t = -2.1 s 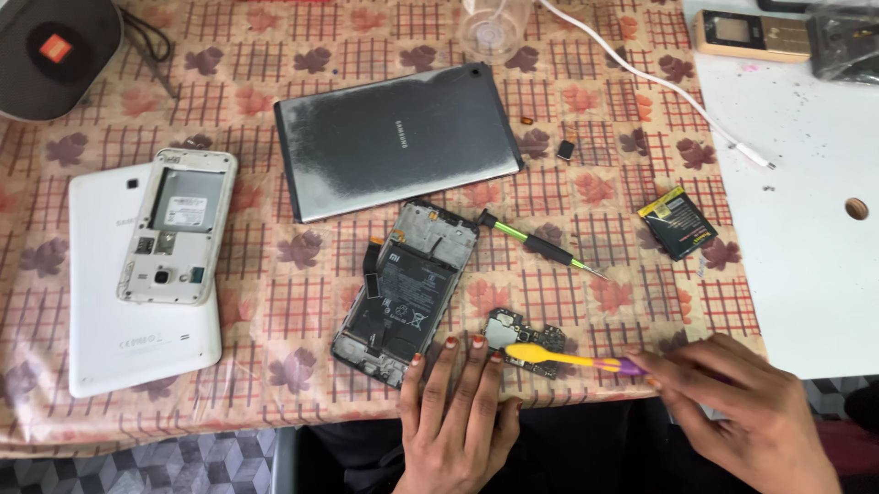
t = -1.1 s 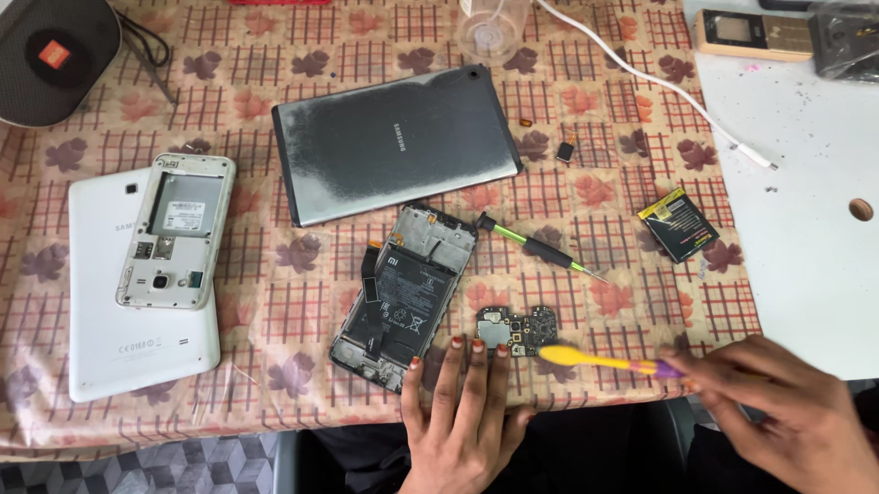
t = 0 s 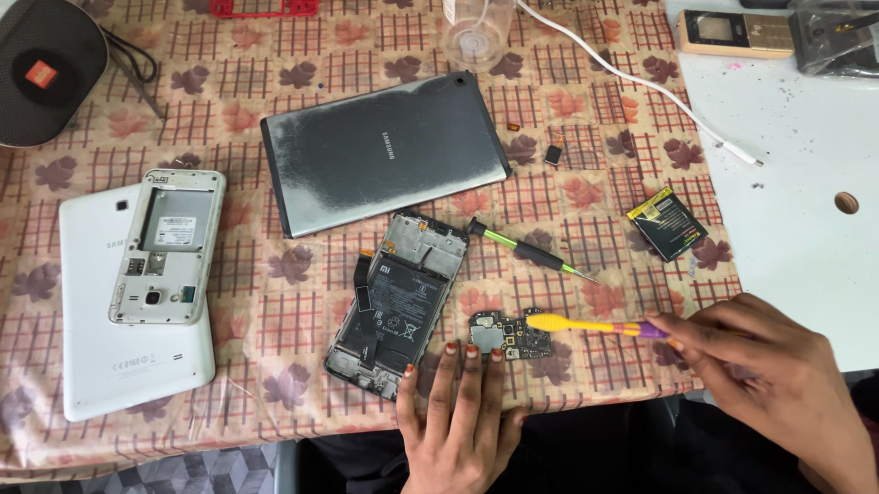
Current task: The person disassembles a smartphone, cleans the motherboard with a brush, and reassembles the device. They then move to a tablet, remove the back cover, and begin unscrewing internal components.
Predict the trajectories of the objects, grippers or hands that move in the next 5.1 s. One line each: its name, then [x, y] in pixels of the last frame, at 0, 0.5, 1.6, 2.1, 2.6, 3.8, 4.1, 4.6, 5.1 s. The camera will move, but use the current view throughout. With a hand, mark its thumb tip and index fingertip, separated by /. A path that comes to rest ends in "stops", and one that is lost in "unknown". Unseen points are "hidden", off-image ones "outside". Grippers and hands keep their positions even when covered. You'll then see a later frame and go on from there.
yellow and purple toothbrush: [646, 329] [639, 335] [653, 333] [701, 271] [623, 224] stops
small phone motherboard: [510, 335] [513, 334] [513, 334] [516, 335] [517, 334] [468, 237] [453, 246] [446, 259] [448, 260]
opened black Mi smartphone: [397, 306] [397, 306] [397, 306] [397, 306] [408, 302] [441, 325] stops
left hand: [518, 405]/[491, 356] [520, 406]/[493, 357] [520, 404]/[494, 356] [516, 408]/[496, 360] [422, 359]/[373, 305] [469, 388]/[458, 312] stops
right hand: [692, 359]/[670, 325] [680, 358]/[656, 323] [686, 356]/[670, 318] [726, 303]/[730, 265] [664, 268]/[657, 244] [510, 271]/[507, 238] [492, 282]/[489, 250] [491, 293]/[481, 255] [498, 298]/[477, 269]

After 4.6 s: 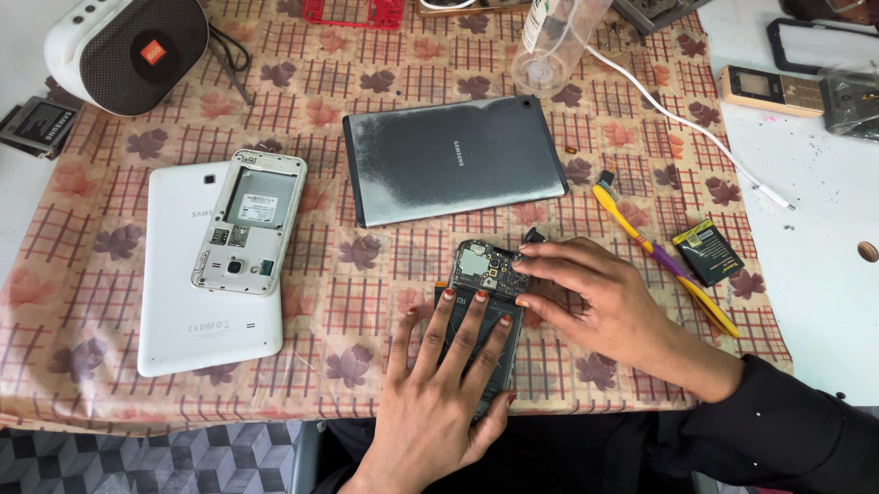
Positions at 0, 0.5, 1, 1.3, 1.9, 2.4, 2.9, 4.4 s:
left hand: [506, 393]/[501, 318] [506, 392]/[500, 319] [499, 414]/[459, 307] [471, 393]/[442, 312] [482, 368]/[449, 286] [482, 364]/[451, 281] [460, 334]/[451, 289] [476, 366]/[472, 347]
right hand: [526, 306]/[521, 267] [530, 311]/[514, 281] [546, 318]/[518, 295] [547, 308]/[522, 273] [541, 313]/[515, 282] [532, 315]/[508, 283] [532, 314]/[510, 286] [504, 370]/[500, 347]

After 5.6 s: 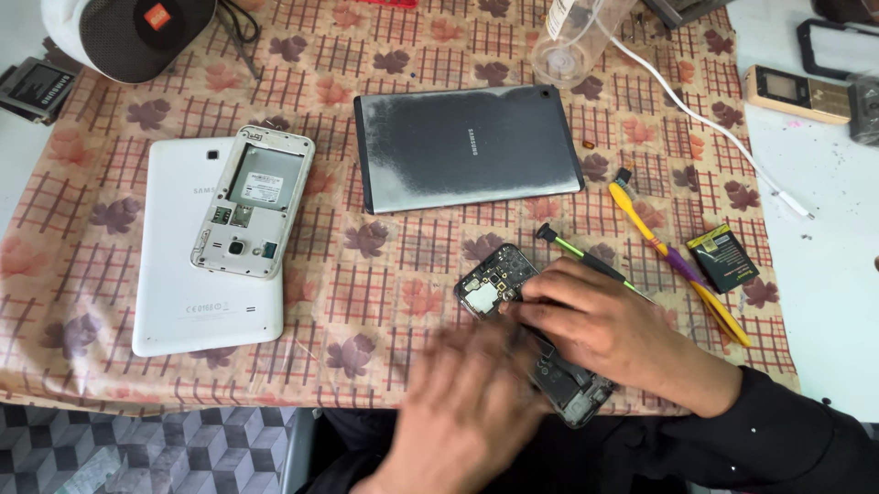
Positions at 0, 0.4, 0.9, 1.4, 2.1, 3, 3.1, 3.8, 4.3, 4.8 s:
small phone motherboard: [496, 281] [491, 285] [493, 307] [493, 306] [493, 304] [491, 304] [489, 305] [492, 349] [469, 349] [480, 357]
opened black Mi smartphone: [534, 335] [528, 339] [532, 354] [535, 350] [538, 347] [535, 349] [534, 350] [558, 359] [526, 369] [536, 366]
left hand: [538, 401]/[518, 349] [499, 376]/[469, 320] [492, 387]/[468, 354] [455, 362]/[460, 331] [448, 367]/[462, 333] [447, 369]/[461, 340] [449, 366]/[463, 339] [495, 359]/[490, 332] [495, 372]/[487, 331] [496, 371]/[496, 350]
right hand: [533, 327]/[512, 308] [517, 355]/[505, 320] [519, 371]/[507, 340] [521, 378]/[507, 340] [526, 383]/[506, 356] [511, 408]/[498, 344] [510, 421]/[504, 336] [601, 389]/[555, 338] [596, 378]/[549, 342] [571, 361]/[523, 309]

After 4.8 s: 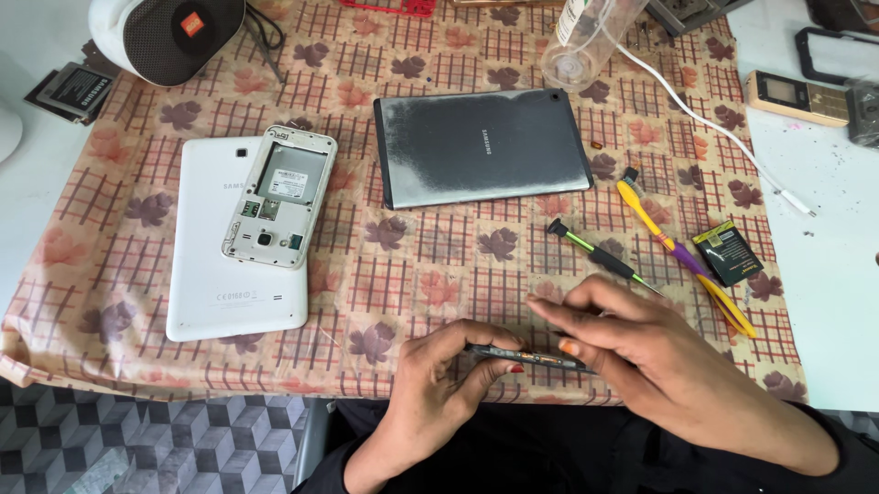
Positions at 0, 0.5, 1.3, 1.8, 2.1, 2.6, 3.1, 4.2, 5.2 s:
small phone motherboard: [492, 351] [502, 354] [508, 323] [495, 329] [498, 330] [501, 328] stops
opened black Mi smartphone: [547, 360] [557, 364] [563, 347] [551, 340] [559, 341] [561, 340] [562, 335] stops
left hand: [507, 365]/[507, 345] [508, 371]/[518, 348] [481, 368]/[520, 327] [455, 391]/[516, 326] [479, 384]/[526, 323] [497, 382]/[530, 323] [492, 374]/[531, 320] [529, 388]/[543, 339] [517, 376]/[535, 336]
right hand: [580, 355]/[533, 304] [577, 351]/[574, 326] [539, 384]/[542, 361] [527, 394]/[533, 370] [538, 390]/[545, 378] [542, 393]/[561, 386] [547, 386]/[565, 370] [556, 387]/[571, 379] [547, 383]/[572, 359]

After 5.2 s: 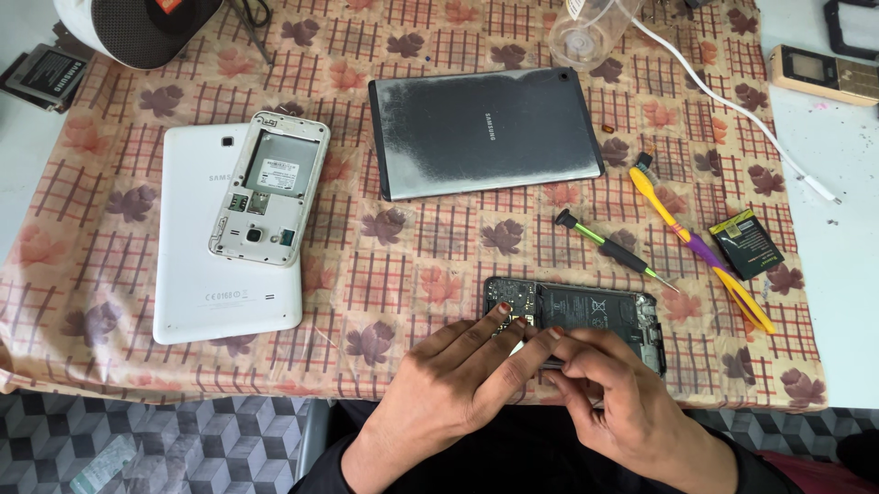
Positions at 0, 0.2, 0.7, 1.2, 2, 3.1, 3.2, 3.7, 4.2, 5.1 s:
left hand: [523, 371]/[542, 331] [514, 371]/[534, 331] [505, 369]/[501, 364] [509, 373]/[503, 365] [507, 373]/[503, 363] [514, 372]/[521, 336] [510, 372]/[523, 334] [511, 378]/[513, 358] [508, 379]/[514, 362] [514, 371]/[509, 327]
right hand: [552, 375]/[579, 352] [555, 378]/[576, 360] [554, 377]/[547, 353] [549, 355]/[548, 340] [544, 379]/[541, 344] [553, 378]/[548, 360] [550, 374]/[551, 360] [542, 374]/[545, 345] [546, 374]/[539, 344] [547, 378]/[543, 337]

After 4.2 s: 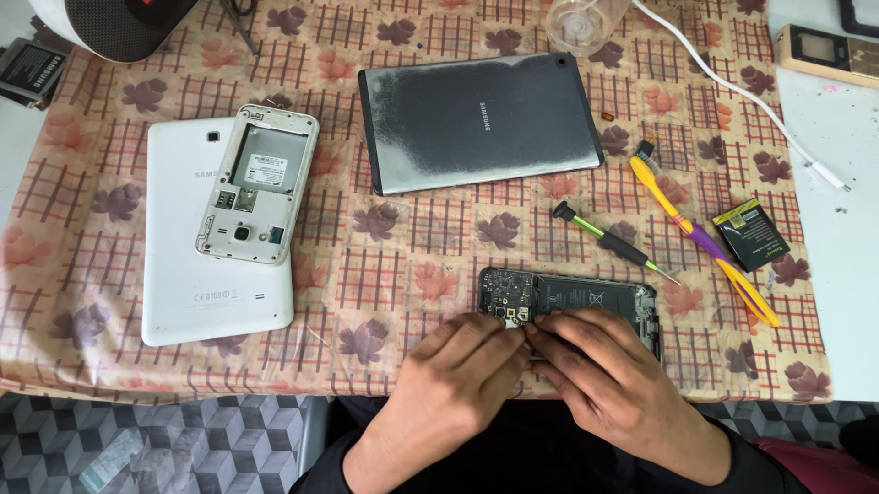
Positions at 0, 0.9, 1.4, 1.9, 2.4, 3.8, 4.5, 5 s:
left hand: [507, 373]/[513, 356] [513, 365]/[508, 321] [504, 364]/[511, 332] [507, 364]/[511, 335] [510, 367]/[508, 340] [514, 366]/[513, 338] [498, 359]/[513, 322] [511, 373]/[526, 328]
right hand: [546, 368]/[539, 338] [547, 372]/[543, 331] [553, 370]/[538, 340] [554, 371]/[534, 337] [555, 382]/[540, 357] [552, 375]/[536, 339] [529, 383]/[538, 354] [592, 342]/[591, 309]

